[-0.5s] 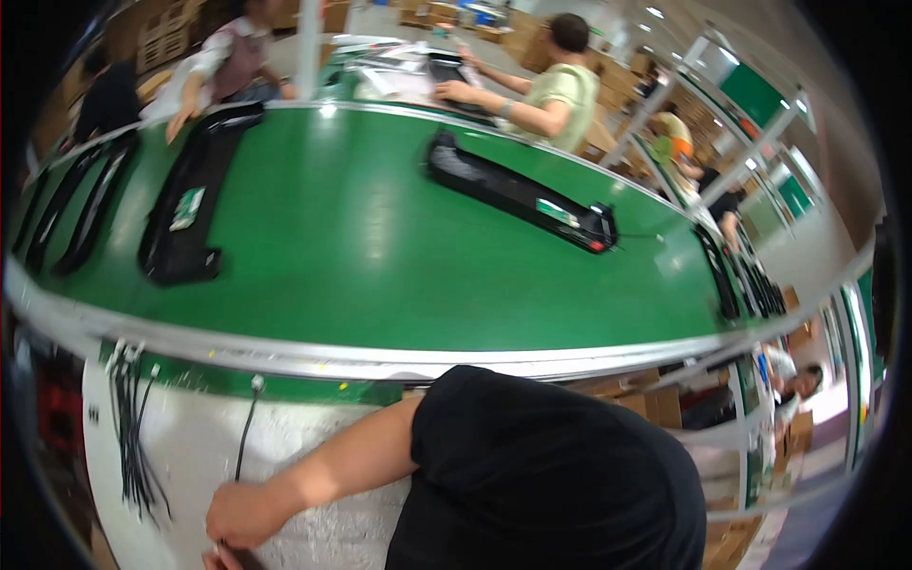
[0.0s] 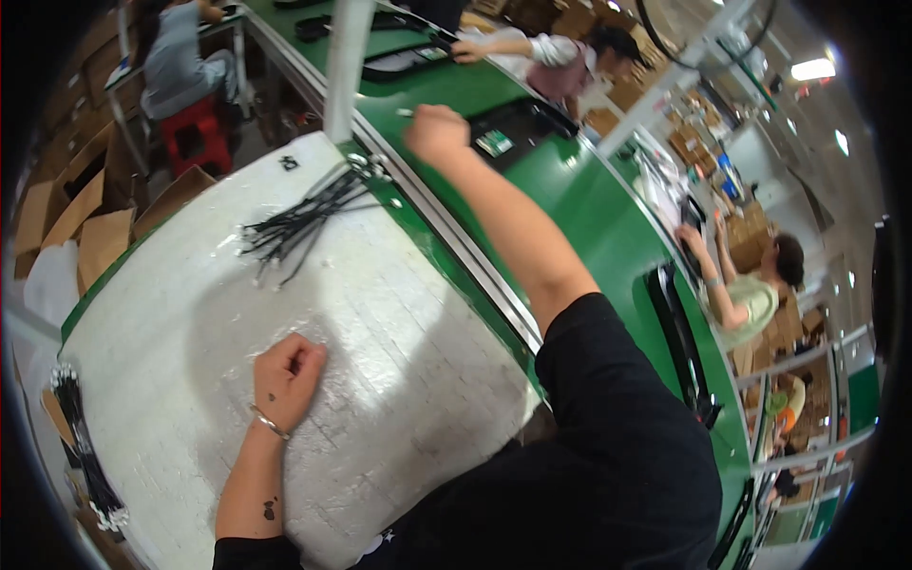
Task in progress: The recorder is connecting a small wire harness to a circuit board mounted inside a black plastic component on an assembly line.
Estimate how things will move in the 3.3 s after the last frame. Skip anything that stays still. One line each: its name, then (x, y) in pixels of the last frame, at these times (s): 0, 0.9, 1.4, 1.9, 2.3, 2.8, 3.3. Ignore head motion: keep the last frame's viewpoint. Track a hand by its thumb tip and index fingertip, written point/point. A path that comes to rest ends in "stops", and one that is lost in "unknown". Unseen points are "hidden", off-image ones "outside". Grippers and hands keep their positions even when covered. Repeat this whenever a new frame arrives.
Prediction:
black plastic housing with green circuit board: (510, 133) (545, 193) (345, 466) (349, 451) stops
black wire harness with white connectors: (416, 115) (457, 286) (490, 435) (511, 359) (528, 358) (522, 393) (514, 376)
left hand: (315, 348)/(310, 360) (339, 348)/(328, 361) outside outside (390, 513)/(429, 508) (427, 414)/(426, 415) (418, 409)/(409, 397)
right hand: (416, 132)/(424, 132) (559, 221)/(564, 217) (470, 441)/(451, 414) (425, 400)/(421, 373) (446, 385)/(439, 375) (445, 412)/(446, 409) (452, 395)/(454, 389)

